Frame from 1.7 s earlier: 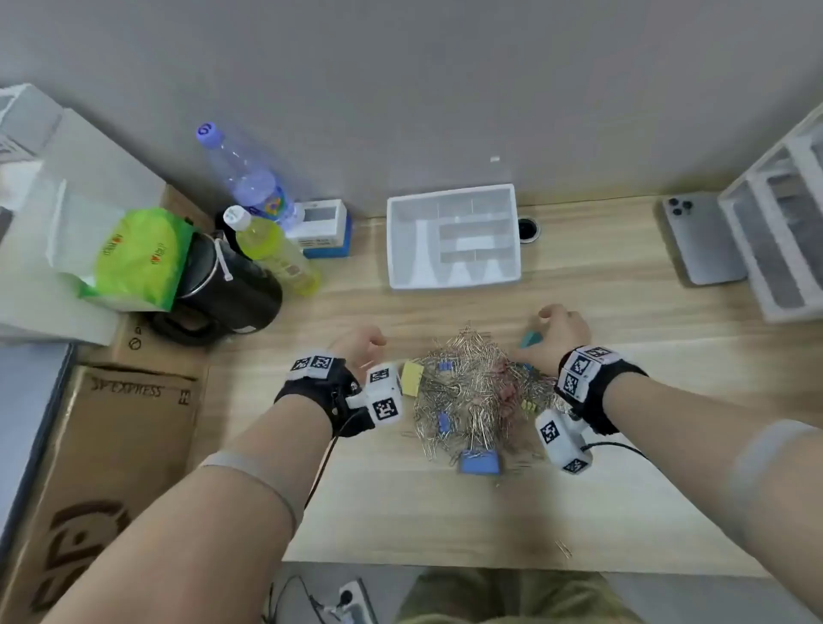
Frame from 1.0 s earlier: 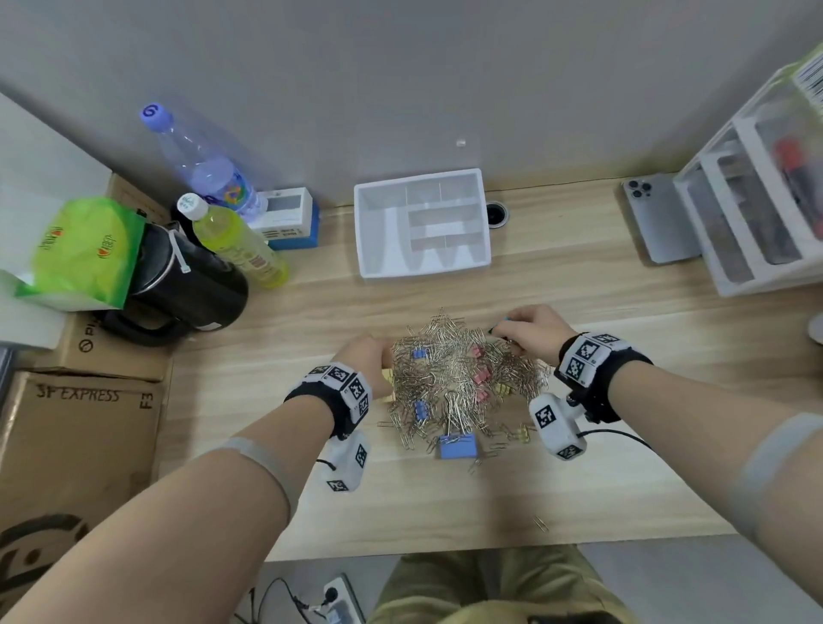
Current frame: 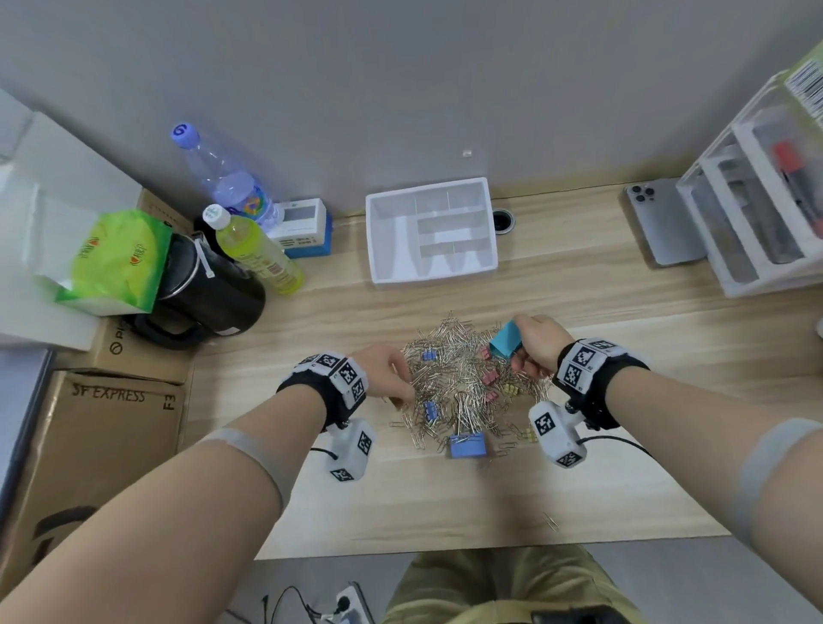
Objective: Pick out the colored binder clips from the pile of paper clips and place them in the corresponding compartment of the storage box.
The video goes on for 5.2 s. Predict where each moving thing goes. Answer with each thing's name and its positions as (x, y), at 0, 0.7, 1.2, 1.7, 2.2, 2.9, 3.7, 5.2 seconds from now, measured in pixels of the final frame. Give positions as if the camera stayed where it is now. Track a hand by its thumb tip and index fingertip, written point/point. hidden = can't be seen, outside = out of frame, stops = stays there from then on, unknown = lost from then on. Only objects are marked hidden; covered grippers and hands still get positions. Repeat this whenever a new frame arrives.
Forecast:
large teal binder clip: (505, 340) (482, 347) (452, 353) (425, 357) (386, 372) (388, 373) (391, 373) (380, 356)
large yellow binder clip: (418, 378) (439, 368) (425, 358) (406, 372) (375, 387) (376, 390) (376, 387) (367, 370)
large blue binder clip: (468, 445) (468, 445) (468, 445) (468, 445) (468, 445) (444, 430) (450, 413) (425, 362)
left hand: (411, 395)/(409, 383) (445, 359)/(453, 369) (458, 341)/(454, 353) (435, 364)/(436, 366) (396, 372)/(392, 375) (397, 375)/(393, 379) (400, 374)/(395, 377) (390, 355)/(385, 360)
right hand: (519, 320)/(509, 341) (454, 344)/(464, 353) (435, 373)/(441, 350) (421, 384)/(431, 348) (486, 419)/(453, 422) (475, 413)/(460, 408) (489, 396)/(484, 391) (450, 374)/(454, 376)

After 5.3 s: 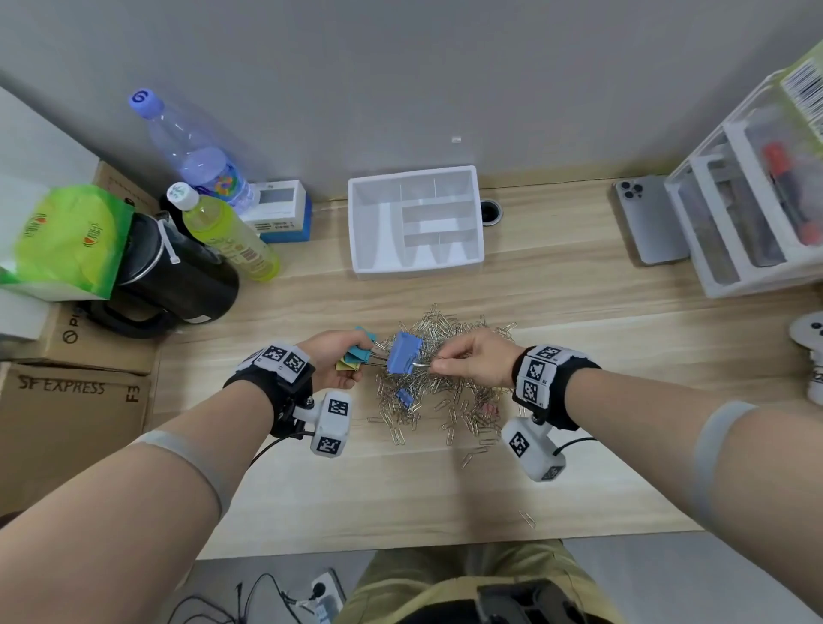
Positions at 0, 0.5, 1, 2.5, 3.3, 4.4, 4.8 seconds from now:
large teal binder clip: (360, 350) (368, 355) (374, 348) (392, 375) (387, 384) (387, 374) (382, 372)
large yellow binder clip: (346, 365) (354, 368) (361, 365) (398, 387) hidden hidden hidden
large blue binder clip: (404, 352) (407, 383) (443, 381) (441, 390) (417, 403) (422, 389) (454, 382)
left hand: (370, 349)/(365, 354) (377, 354)/(373, 359) (385, 352)/(382, 348) (407, 378)/(430, 383) (398, 384)/(414, 386) (399, 372)/(415, 369) (392, 369)/(413, 365)
right hand: (430, 368)/(431, 369) (435, 360)/(437, 365) (432, 353)/(445, 357) (450, 332)/(450, 338) (422, 352)/(426, 349) (428, 360)/(430, 374) (449, 371)/(449, 368)

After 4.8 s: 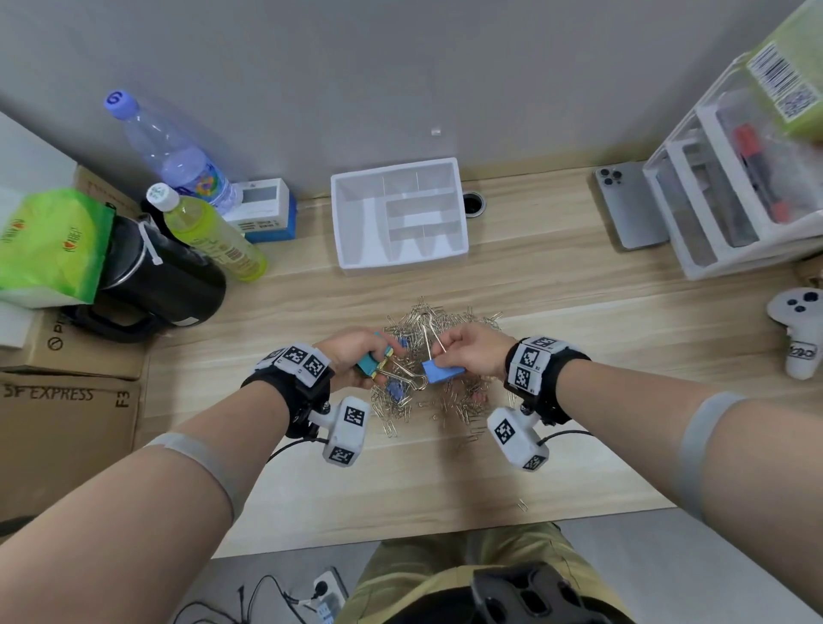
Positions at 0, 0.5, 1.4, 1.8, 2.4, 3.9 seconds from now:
large teal binder clip: (370, 364) (358, 277) (376, 229) (389, 215) (408, 210) (402, 223)
large yellow binder clip: hidden (355, 287) (382, 236) (397, 219) hidden (412, 214)
large blue binder clip: (442, 371) (457, 255) (435, 213) stops
left hand: (380, 361)/(401, 356) (365, 270)/(371, 263) (382, 218)/(382, 212) (394, 206)/(394, 189) (402, 200)/(402, 193) (380, 228)/(370, 224)
right hand: (437, 361)/(436, 357) (462, 242)/(463, 240) (449, 206)/(434, 196) (403, 170)/(407, 172) (407, 187)/(405, 183) (433, 194)/(421, 184)

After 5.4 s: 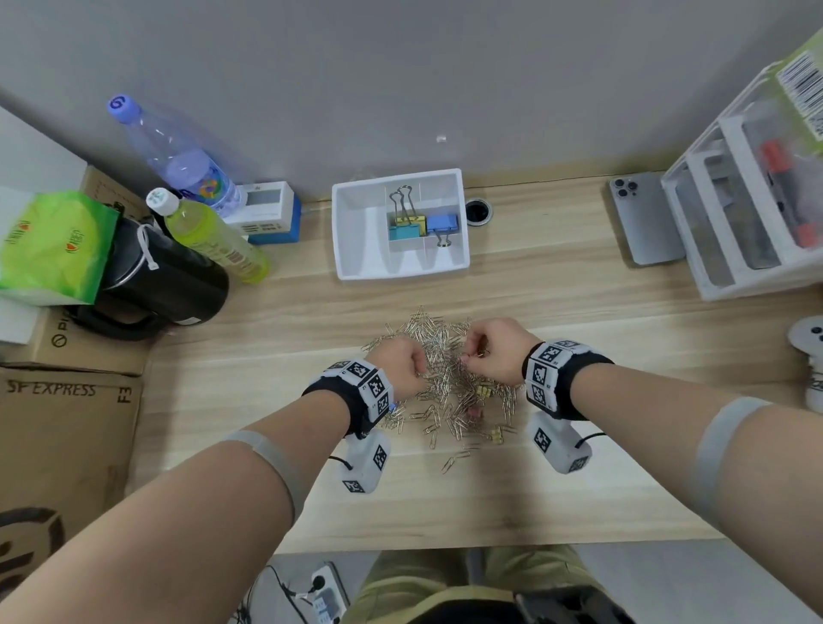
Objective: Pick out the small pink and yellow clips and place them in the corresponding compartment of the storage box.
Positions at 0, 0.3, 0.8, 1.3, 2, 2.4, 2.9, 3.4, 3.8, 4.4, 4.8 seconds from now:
small pink binder clips: hidden (477, 368) (491, 372) (489, 374) (437, 384) (437, 370) hidden hidden hidden hidden hidden
left hand: (421, 383)/(422, 374) (456, 414)/(459, 394) (478, 425)/(486, 415) (475, 398)/(474, 399) (431, 366)/(429, 385) (430, 366)/(431, 377) (428, 344)/(427, 358) (391, 283)/(389, 293) (367, 270)/(368, 278) (371, 269)/(373, 278) (366, 282)/(366, 289)
right hand: (466, 362)/(471, 358) (472, 356)/(473, 358) (480, 361)/(481, 373) (479, 356)/(489, 369) (434, 402)/(437, 386) (426, 389)/(429, 366) (411, 372)/(413, 358) (405, 292)/(411, 291) (396, 250)/(384, 253) (413, 261)/(405, 256) (412, 263)/(397, 257)

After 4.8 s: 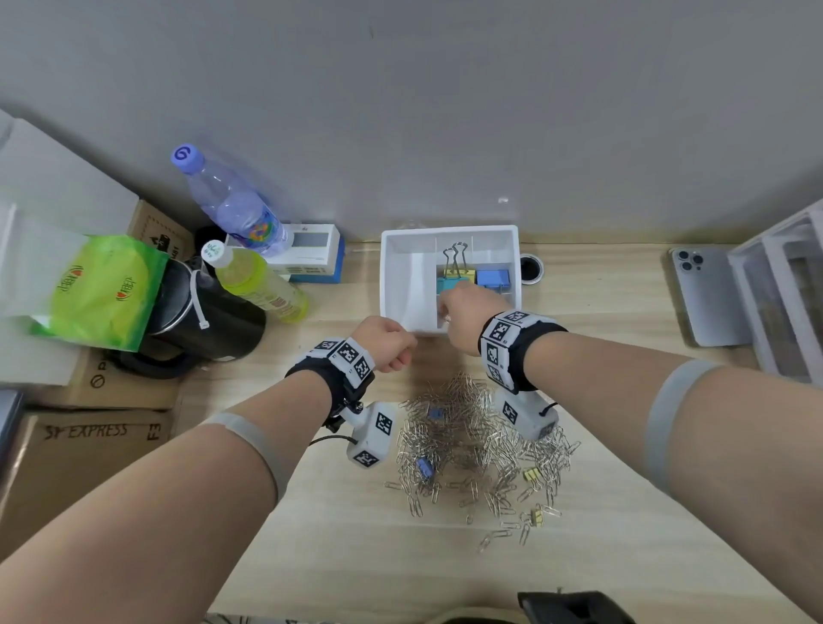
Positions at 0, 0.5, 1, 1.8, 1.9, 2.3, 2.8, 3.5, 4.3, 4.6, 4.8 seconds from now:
small yellow binder clip: (531, 475) (531, 475) hidden hidden hidden hidden hidden (501, 454) hidden hidden hidden
small yellow binder clip: (535, 517) (535, 517) (535, 517) (535, 517) hidden hidden hidden (506, 459) hidden hidden hidden
small blue binder clip: (426, 468) (426, 468) (428, 461) (431, 450) (433, 442) (437, 447) (434, 444) hidden hidden (418, 409) (415, 391)
small blue binder clip: (436, 413) (436, 413) (436, 413) (436, 413) (436, 413) (436, 413) (436, 413) (436, 413) (436, 409) (431, 398) (428, 382)
left hand: (412, 342)/(412, 349) (431, 420)/(428, 421) (442, 477)/(431, 457) (430, 442)/(430, 444) (433, 436)/(431, 441) (435, 441)/(438, 452) (438, 446)/(443, 444) (416, 424)/(417, 435) (431, 397)/(434, 408) (436, 398)/(436, 402) (433, 382)/(431, 382)
right hand: (462, 327)/(446, 317) (518, 456)/(524, 434) (531, 477)/(533, 476) (534, 493)/(531, 496) (538, 525)/(531, 506) (537, 518)/(536, 526) (529, 506)/(535, 519) (494, 450)/(490, 455) (505, 395)/(506, 417) (493, 402)/(487, 404) (501, 371)/(493, 362)

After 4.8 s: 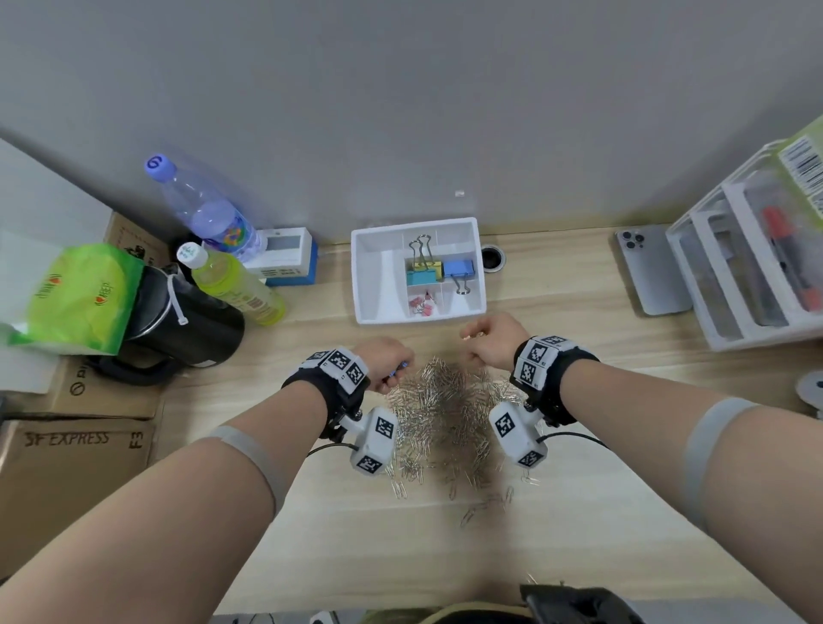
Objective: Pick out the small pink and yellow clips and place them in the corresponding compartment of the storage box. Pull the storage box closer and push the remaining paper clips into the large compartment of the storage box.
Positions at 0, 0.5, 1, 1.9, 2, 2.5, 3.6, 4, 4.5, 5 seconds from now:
small blue binder clip: (391, 376) hidden hidden (418, 245) (418, 245) hidden hidden hidden hidden hidden
small blue binder clip: (403, 367) hidden hidden (425, 244) (425, 244) hidden hidden hidden hidden hidden
left hand: (407, 365)/(405, 365) (378, 285)/(381, 286) (399, 235)/(407, 236) (400, 241)/(404, 249) (389, 269)/(392, 273) (402, 390)/(399, 407) (426, 462)/(425, 475) (416, 424)/(408, 426) (433, 438)/(424, 392) (396, 408)/(381, 386)
right hand: (470, 351)/(463, 343) (464, 315)/(460, 310) (452, 290)/(461, 280) (475, 302)/(476, 294) (488, 314)/(486, 305) (503, 450)/(505, 458) (463, 518)/(454, 522) (489, 438)/(491, 424) (482, 429)/(485, 385) (438, 399)/(432, 359)

